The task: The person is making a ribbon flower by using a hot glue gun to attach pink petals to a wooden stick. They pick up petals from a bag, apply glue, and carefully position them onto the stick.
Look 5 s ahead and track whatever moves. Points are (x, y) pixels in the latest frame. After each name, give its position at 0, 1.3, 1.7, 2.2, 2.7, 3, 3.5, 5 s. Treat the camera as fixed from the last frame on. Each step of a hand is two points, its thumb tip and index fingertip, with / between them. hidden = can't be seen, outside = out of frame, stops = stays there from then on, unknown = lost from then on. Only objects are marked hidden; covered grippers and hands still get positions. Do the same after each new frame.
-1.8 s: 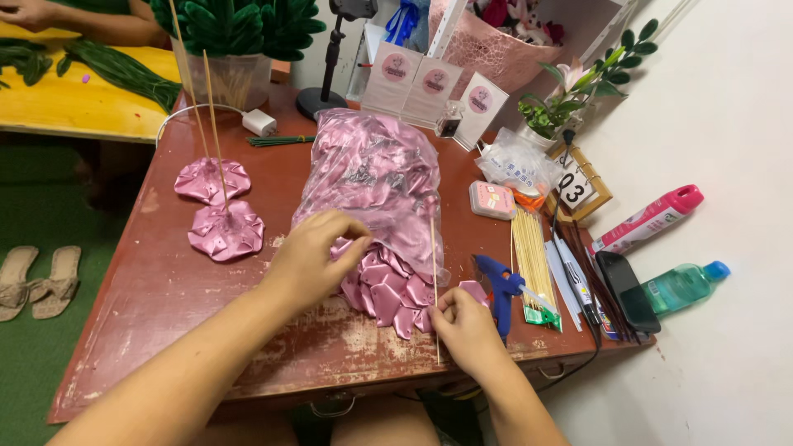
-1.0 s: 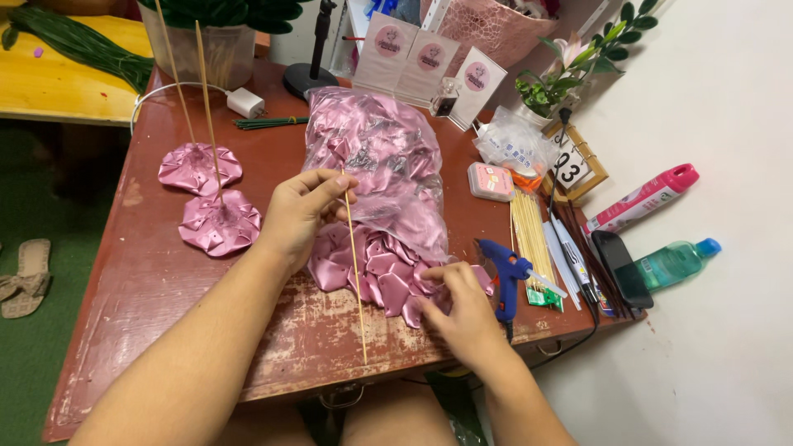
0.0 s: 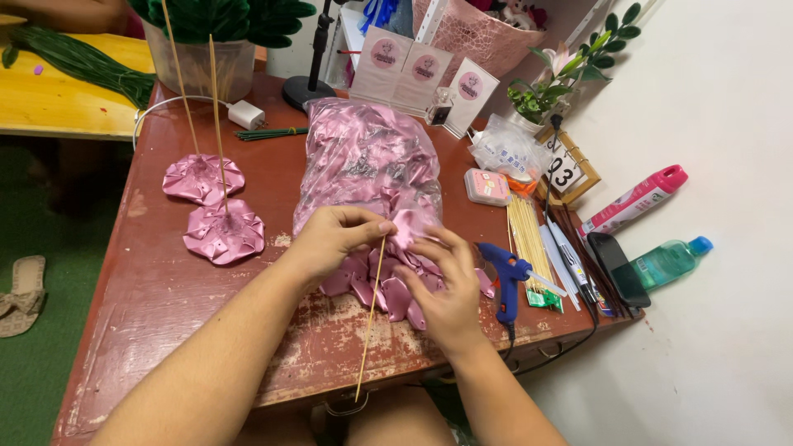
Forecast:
pink ribbon rose on wooden stick: (378, 270) (390, 273) (391, 276) (388, 275) (388, 271) (387, 269) (397, 265) (395, 177)
blue hot glue gun: (507, 271) (486, 258) (479, 255) (471, 271) (467, 282) (503, 270) (497, 266) (501, 261)
pink satin petal: (408, 229) (416, 230) (415, 233) (411, 229) (410, 228) (408, 225) (412, 223) (380, 174)
left hand: (395, 225)/(392, 225) (404, 229)/(403, 233) (405, 232)/(403, 236) (403, 227)/(403, 233) (397, 225)/(397, 234) (394, 224)/(396, 230) (400, 215)/(400, 219) (380, 193)/(379, 169)
right hand: (397, 264)/(412, 244) (466, 266)/(459, 276) (462, 266)/(462, 286) (448, 281)/(454, 305) (451, 292)/(451, 286) (482, 274)/(481, 282) (475, 275)/(512, 271) (417, 187)/(417, 180)

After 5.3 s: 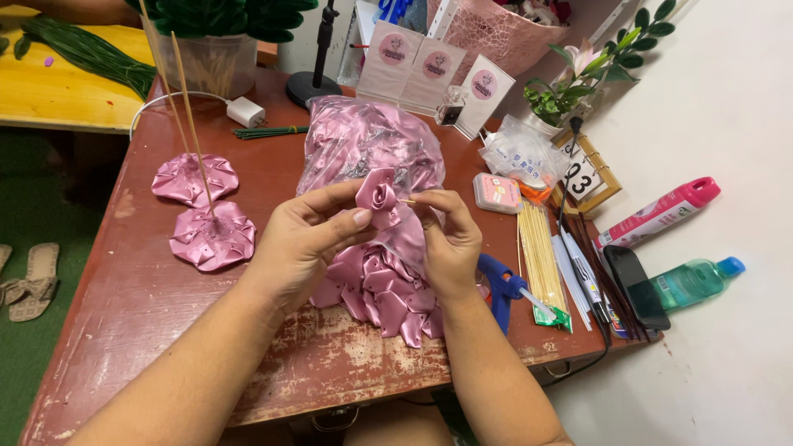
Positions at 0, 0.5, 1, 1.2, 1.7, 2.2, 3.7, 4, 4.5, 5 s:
pink ribbon rose on wooden stick: (385, 196) (376, 192) (362, 189) (355, 193) (349, 192) (341, 200) (376, 222) (377, 223) (366, 222) (366, 229)
pink satin petal: (372, 190) (365, 188) (350, 189) (344, 192) hidden hidden hidden hidden hidden hidden
left hand: (376, 213)/(378, 182) (364, 210)/(368, 178) (378, 215)/(372, 195) (369, 211)/(366, 205) (365, 207)/(363, 198) (357, 208)/(354, 206) (375, 227)/(398, 221) (374, 236)/(393, 215) (375, 230)/(376, 194) (378, 237)/(380, 220)
right hand: (415, 203)/(413, 197) (410, 206)/(408, 200) (401, 212)/(400, 201) (398, 215)/(398, 204) (395, 223)/(392, 215) (389, 229)/(387, 223) (403, 234)/(400, 230) (407, 236)/(399, 232) (404, 238)/(394, 234) (399, 240)/(390, 237)

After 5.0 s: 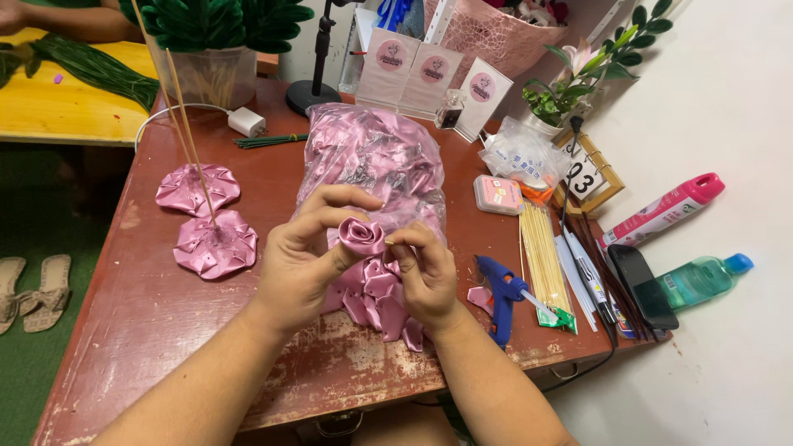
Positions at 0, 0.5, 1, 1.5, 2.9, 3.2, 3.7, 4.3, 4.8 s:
pink ribbon rose on wooden stick: (361, 235) (374, 257) (375, 331) (371, 343) (332, 360) (347, 356) (349, 358) (338, 368) (334, 370)
pink satin petal: hidden hidden hidden hidden (412, 339) (405, 324) (372, 328) (356, 327) (351, 329)
left hand: (371, 243)/(373, 226) (384, 260)/(390, 242) (387, 359)/(397, 289) (378, 363)/(389, 352) (335, 338)/(338, 328) (348, 336)/(352, 330) (351, 337)/(355, 331) (342, 339)/(344, 343) (341, 341)/(338, 347)
right hand: (396, 245)/(387, 243) (406, 247)/(397, 239) (430, 331)/(419, 323) (365, 420)/(374, 409) (414, 355)/(414, 339) (424, 339)/(421, 328) (403, 379)/(398, 353) (488, 318)/(501, 308) (497, 303)/(508, 295)

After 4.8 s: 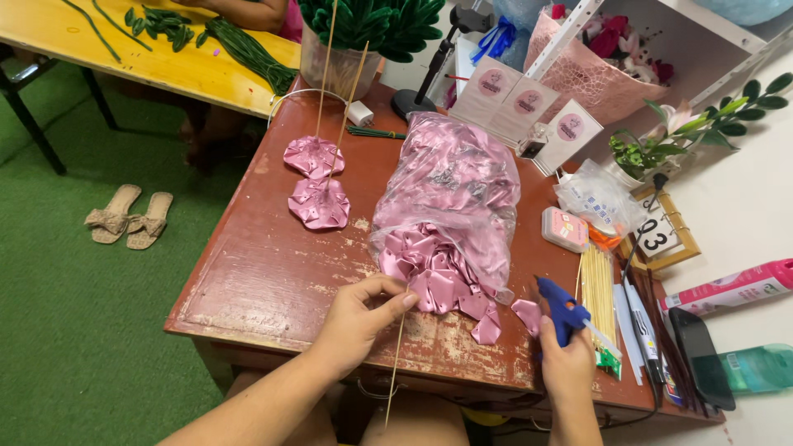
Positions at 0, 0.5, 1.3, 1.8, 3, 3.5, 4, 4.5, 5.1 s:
pink ribbon rose on wooden stick: (401, 322) (402, 322) (405, 320) (407, 320) (403, 317) (406, 310) (437, 320) (568, 335) (528, 377)
blue hot glue gun: (564, 312) (548, 324) (493, 338) (488, 326) (510, 340) (574, 308) (604, 314) stops
pink satin petal: (423, 292) (425, 294) (427, 297) (427, 299) (422, 292) (421, 287) (453, 297) (453, 306) (508, 345)
left hand: (413, 299)/(408, 305) (414, 301)/(410, 309) (414, 303)/(408, 309) (415, 308)/(414, 311) (411, 300)/(410, 306) (409, 294)/(415, 299) (443, 311)/(454, 305) (448, 342)/(432, 296) (498, 390)/(510, 328)
right hand: (547, 320)/(558, 318) (524, 332)/(533, 326) (475, 349)/(479, 329) (467, 337)/(471, 333) (483, 351)/(494, 333) (559, 308)/(556, 316) (455, 369)/(443, 344) (530, 343)/(534, 324) (505, 357)/(516, 334)

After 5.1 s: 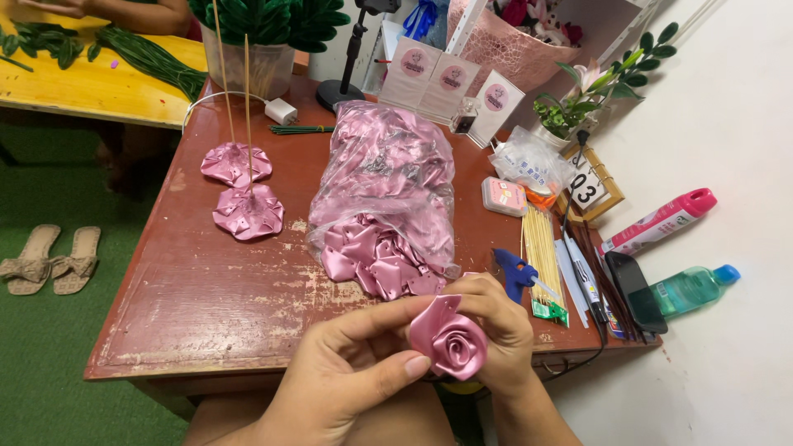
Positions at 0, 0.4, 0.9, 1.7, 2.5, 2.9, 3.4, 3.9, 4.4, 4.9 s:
pink ribbon rose on wooden stick: (457, 348) (450, 338) (451, 381) (454, 378) (429, 325) (413, 294) (390, 309) (373, 296) (347, 301) (357, 293)
pink satin petal: hidden hidden hidden hidden hidden hidden hidden hidden (435, 274) (397, 316)
left hand: (424, 368)/(433, 305) (430, 385)/(441, 302) (436, 394)/(453, 343) (443, 400)/(453, 368) (433, 347)/(434, 332) (409, 334)/(403, 292) (403, 330)/(401, 325) (380, 314)/(385, 291) (352, 289)/(346, 291) (362, 295)/(365, 288)
right hand: (439, 332)/(447, 308) (445, 330)/(452, 322) (419, 381)/(431, 358) (400, 401)/(407, 385) (386, 388)/(389, 396) (387, 372)/(394, 365) (371, 386)/(380, 379) (372, 369)/(373, 351) (436, 274)/(432, 267) (414, 305)/(413, 297)

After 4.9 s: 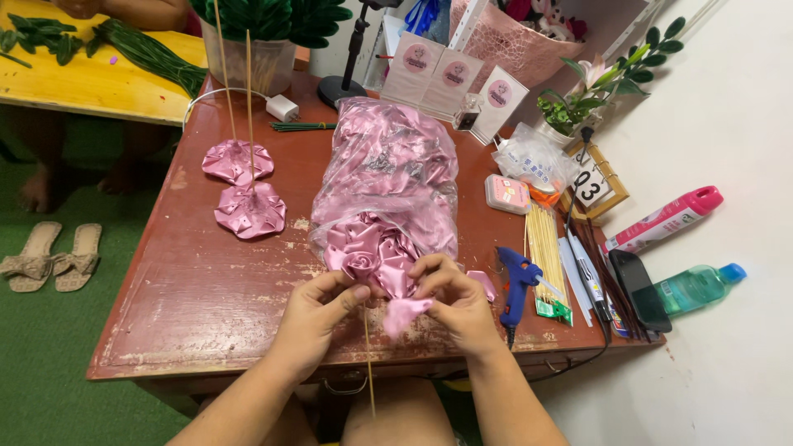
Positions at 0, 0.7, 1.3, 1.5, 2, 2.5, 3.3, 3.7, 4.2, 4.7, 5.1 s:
pink ribbon rose on wooden stick: (363, 291) (353, 293) (355, 295) (356, 294) (355, 295) (355, 294) (347, 290) (350, 292) (381, 292) (511, 331) (506, 336)
blue hot glue gun: (519, 275) (519, 275) (518, 272) (526, 284) (446, 311) (432, 316) (442, 320) (521, 267) (515, 271) stops
pink satin petal: (404, 315) (374, 283) (374, 285) (374, 285) (372, 287) (372, 286) (367, 282) (369, 283) (402, 292) (433, 296) (434, 309)
left hand: (368, 293)/(370, 286) (357, 291)/(360, 287) (360, 294)/(359, 290) (360, 295)/(361, 292) (362, 295)/(363, 292) (362, 296)/(364, 292) (354, 291)/(359, 288) (356, 292)/(358, 290) (385, 305)/(394, 300) (399, 327)/(414, 307) (410, 325)/(404, 266)
right hand: (421, 304)/(420, 296) (505, 308)/(503, 297) (506, 287)/(510, 283) (500, 293)/(506, 290) (432, 328)/(435, 309) (418, 330)/(425, 330) (429, 339)/(437, 319) (510, 266)/(509, 281) (411, 358)/(406, 336) (467, 338)/(464, 310) (480, 321)/(470, 303)

